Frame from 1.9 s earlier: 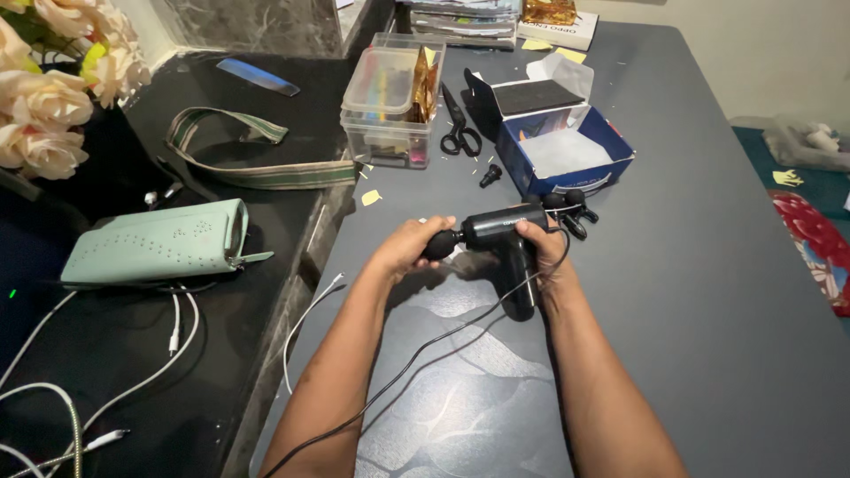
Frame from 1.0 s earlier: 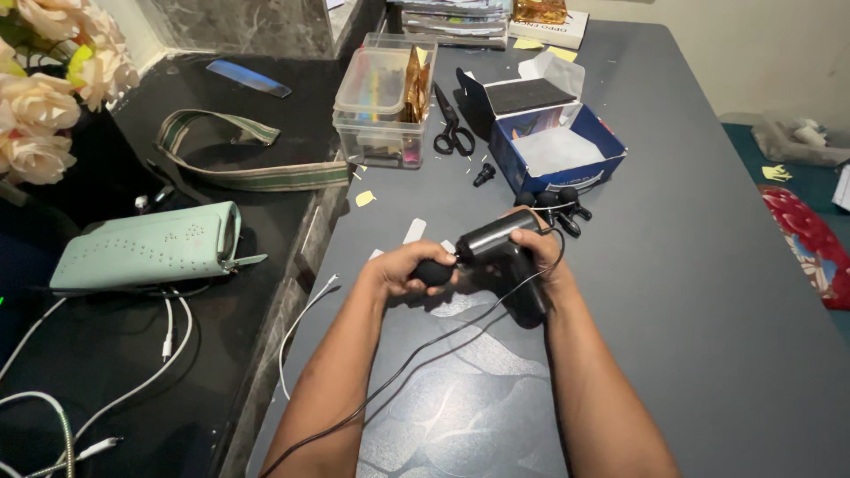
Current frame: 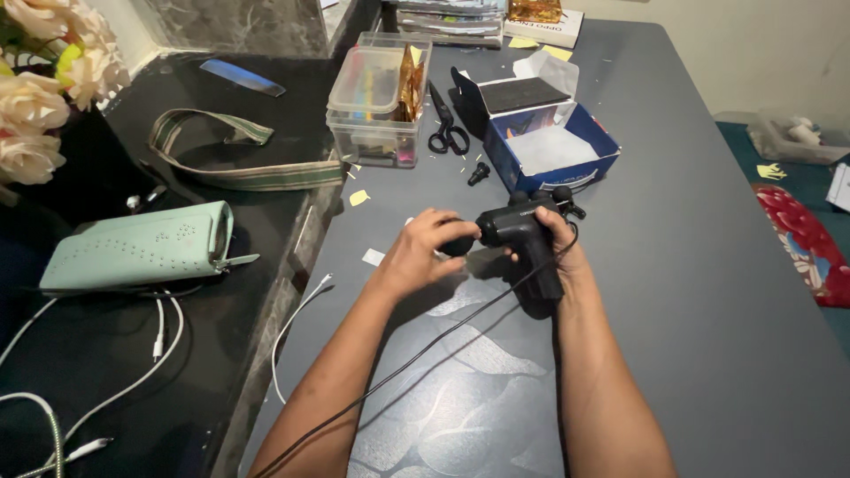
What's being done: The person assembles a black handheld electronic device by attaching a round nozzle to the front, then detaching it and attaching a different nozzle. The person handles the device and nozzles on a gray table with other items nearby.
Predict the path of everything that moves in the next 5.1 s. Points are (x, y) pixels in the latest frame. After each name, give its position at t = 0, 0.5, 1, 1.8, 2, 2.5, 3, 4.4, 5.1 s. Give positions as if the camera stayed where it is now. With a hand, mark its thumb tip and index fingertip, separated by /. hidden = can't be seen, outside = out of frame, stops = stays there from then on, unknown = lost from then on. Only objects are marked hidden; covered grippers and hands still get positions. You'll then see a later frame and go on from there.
black massage gun: (521, 231) (497, 235) (497, 231) (503, 234) (510, 229) (502, 236) (503, 235) (469, 235) (507, 220)
round black ball nozzle: (456, 242) (430, 240) (433, 230) (434, 245) (444, 232) (439, 242) (434, 236) hidden (436, 225)
left hand: (459, 263)/(473, 229) (448, 259)/(435, 242) (440, 234)/(441, 218) (459, 258)/(455, 259) (458, 251)/(456, 219) (454, 256)/(443, 238) (454, 246)/(438, 212) (421, 218)/(436, 213) (451, 223)/(440, 202)
right hand: (541, 208)/(513, 213) (509, 226)/(505, 212) (514, 208)/(489, 222) (516, 218)/(503, 217) (528, 209)/(505, 219) (515, 216)/(508, 210) (514, 212)/(496, 221) (467, 266)/(467, 198) (524, 221)/(508, 221)

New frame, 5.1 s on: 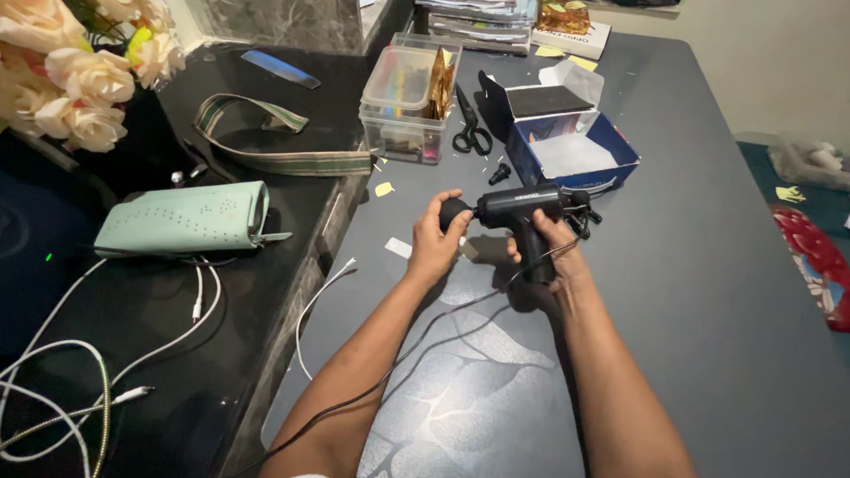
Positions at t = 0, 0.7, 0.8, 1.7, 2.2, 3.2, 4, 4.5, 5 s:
black massage gun: (522, 214) (528, 219) (531, 216) (534, 219) (518, 219) (518, 230) (517, 231) (500, 241) (511, 234)
round black ball nozzle: (454, 214) (462, 214) (464, 206) (467, 218) (454, 225) (456, 207) (461, 214) (434, 248) (445, 226)
left hand: (468, 213)/(459, 193) (474, 223)/(458, 197) (455, 245)/(469, 196) (473, 224)/(461, 203) (463, 240)/(457, 217) (471, 217)/(449, 181) (463, 239)/(475, 205) (451, 259)/(445, 249) (452, 225)/(450, 206)
right hand: (539, 214)/(523, 215) (533, 227)/(511, 227) (538, 223)/(510, 220) (545, 228)/(518, 227) (527, 240)/(512, 233) (534, 223)/(492, 229) (536, 221)/(494, 230) (503, 251)/(481, 251) (513, 235)/(488, 250)

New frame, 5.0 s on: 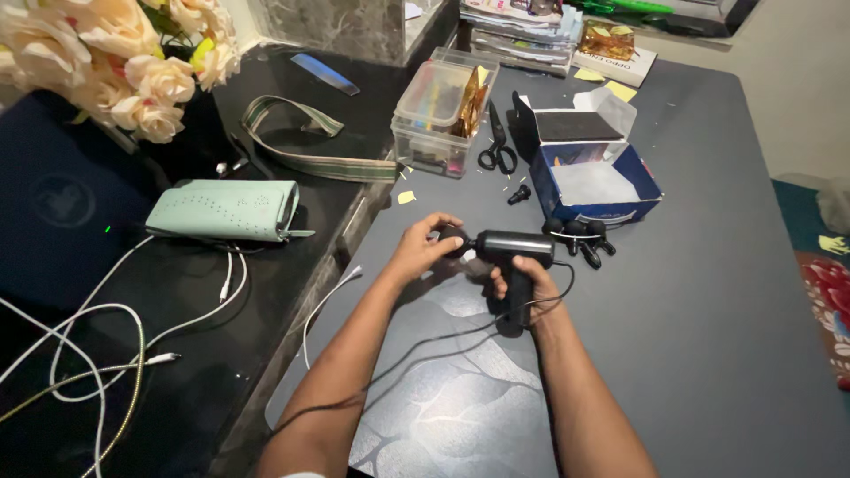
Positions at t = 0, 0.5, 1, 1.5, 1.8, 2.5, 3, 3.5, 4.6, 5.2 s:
black massage gun: (515, 255) (511, 256) (507, 258) (509, 254) (513, 254) (515, 254) (514, 253) (506, 255) (509, 254) (431, 291)
round black ball nozzle: (452, 242) (452, 243) (449, 251) (452, 250) (454, 247) (450, 244) (453, 243) (441, 261) (445, 244) (370, 301)
left hand: (458, 242)/(459, 223) (463, 257)/(463, 233) (457, 258)/(459, 242) (459, 259)/(459, 235) (464, 261)/(465, 236) (464, 261)/(466, 232) (462, 257)/(467, 237) (454, 239)/(459, 260) (428, 218)/(444, 223) (398, 210)/(412, 207)
right hand: (517, 257)/(492, 268) (512, 263)/(492, 269) (507, 267)/(488, 263) (512, 260)/(493, 264) (517, 262)/(496, 265) (521, 257)/(498, 262) (517, 260)/(495, 264) (511, 264)/(488, 270) (511, 260)/(487, 264) (430, 318)/(418, 273)

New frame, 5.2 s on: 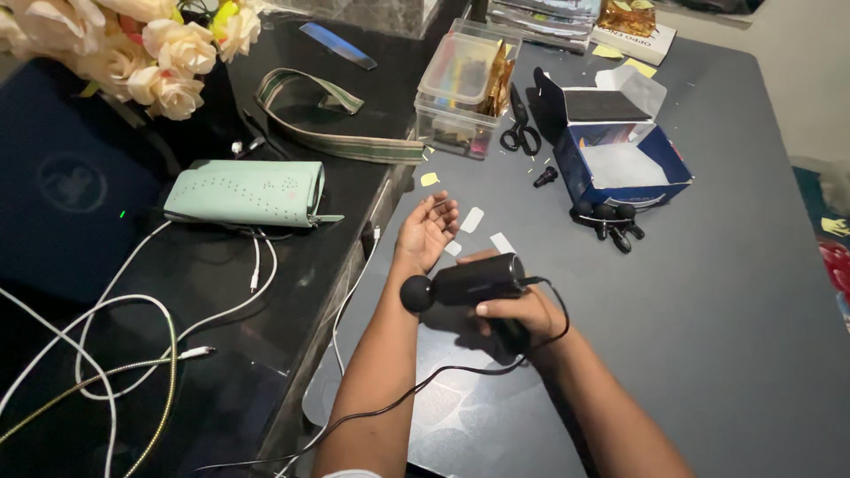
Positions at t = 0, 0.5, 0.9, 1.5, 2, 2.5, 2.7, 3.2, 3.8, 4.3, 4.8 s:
black massage gun: (481, 284) (484, 282) (536, 250) (555, 244) (553, 248) (517, 257) (518, 257) (521, 278) (514, 261) (481, 243) (452, 254)
round black ball nozzle: (417, 293) (421, 292) (467, 244) (486, 228) (485, 240) (453, 261) (454, 264) (458, 298) (445, 289) (432, 268) (410, 284)
left hand: (428, 198)/(442, 195) (433, 203)/(445, 200) (440, 197)/(464, 198) (506, 231)/(500, 220) (494, 230)/(496, 226) (415, 200)/(449, 201) (426, 201)/(458, 206) (464, 232)/(469, 221) (493, 255)/(492, 241) (493, 252)/(494, 236) (480, 254)/(485, 234)
right hand: (483, 312)/(465, 265) (485, 306)/(464, 262) (542, 262)/(517, 252) (565, 252)/(533, 244) (563, 255)/(531, 248) (518, 269)/(501, 269) (520, 268)/(501, 267) (534, 304)/(509, 279) (520, 284)/(504, 278) (482, 263)/(479, 262) (449, 273)/(452, 261)

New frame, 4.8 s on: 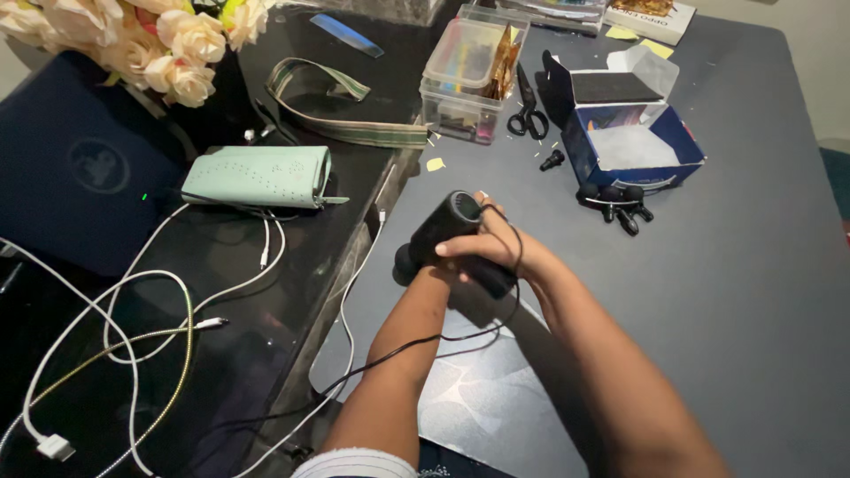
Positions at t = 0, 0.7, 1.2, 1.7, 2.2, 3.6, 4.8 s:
black massage gun: (449, 231) (539, 272) (518, 287) (514, 230) (505, 226) (480, 223) (489, 238)
round black ball nozzle: (408, 260) (468, 281) (441, 328) (451, 261) (444, 262) (420, 249) (426, 234)
left hand: (484, 237)/(490, 217) (486, 227)/(494, 219) (488, 222)/(492, 215) (489, 224)/(489, 215) (493, 226)/(491, 212) (498, 220)/(495, 196) (400, 184)/(402, 175)
right hand: (445, 249)/(450, 239) (545, 287)/(525, 287) (541, 312)/(498, 280) (521, 253)/(510, 253) (516, 242)/(500, 244) (488, 229)/(472, 236) (486, 247)/(475, 254)

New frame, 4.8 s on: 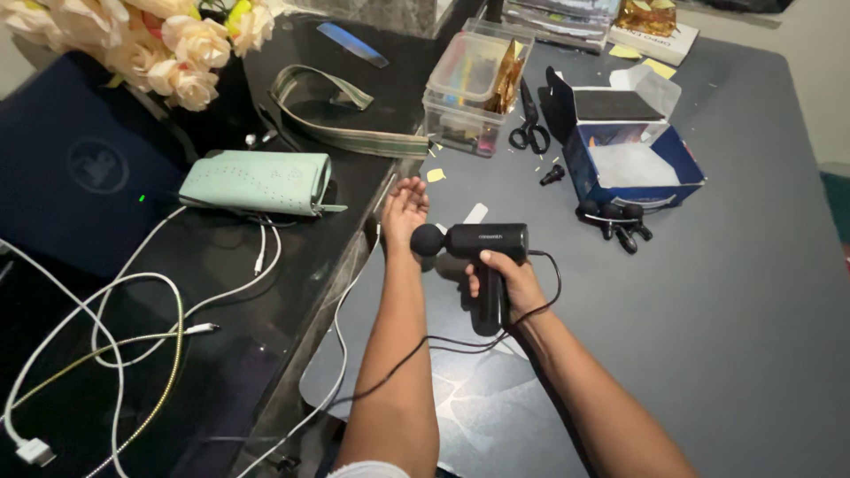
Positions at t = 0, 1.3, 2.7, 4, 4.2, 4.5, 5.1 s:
black massage gun: (489, 247) (485, 269) (514, 264) (556, 238) (554, 239) (552, 240) (575, 234)
round black ball nozzle: (426, 240) (419, 287) (448, 288) (498, 218) (497, 223) (494, 232) (448, 218)
left hand: (402, 188)/(404, 180) (417, 187)/(427, 189) (464, 223)/(462, 218) (493, 226)/(486, 193) (504, 238)/(508, 204) (502, 246)/(503, 222) (469, 222)/(468, 216)
right hand: (486, 256)/(474, 262) (487, 284)/(477, 292) (521, 281)/(506, 285) (560, 236)/(539, 244) (563, 240)/(535, 242) (559, 247)/(533, 246) (583, 245)/(555, 240)

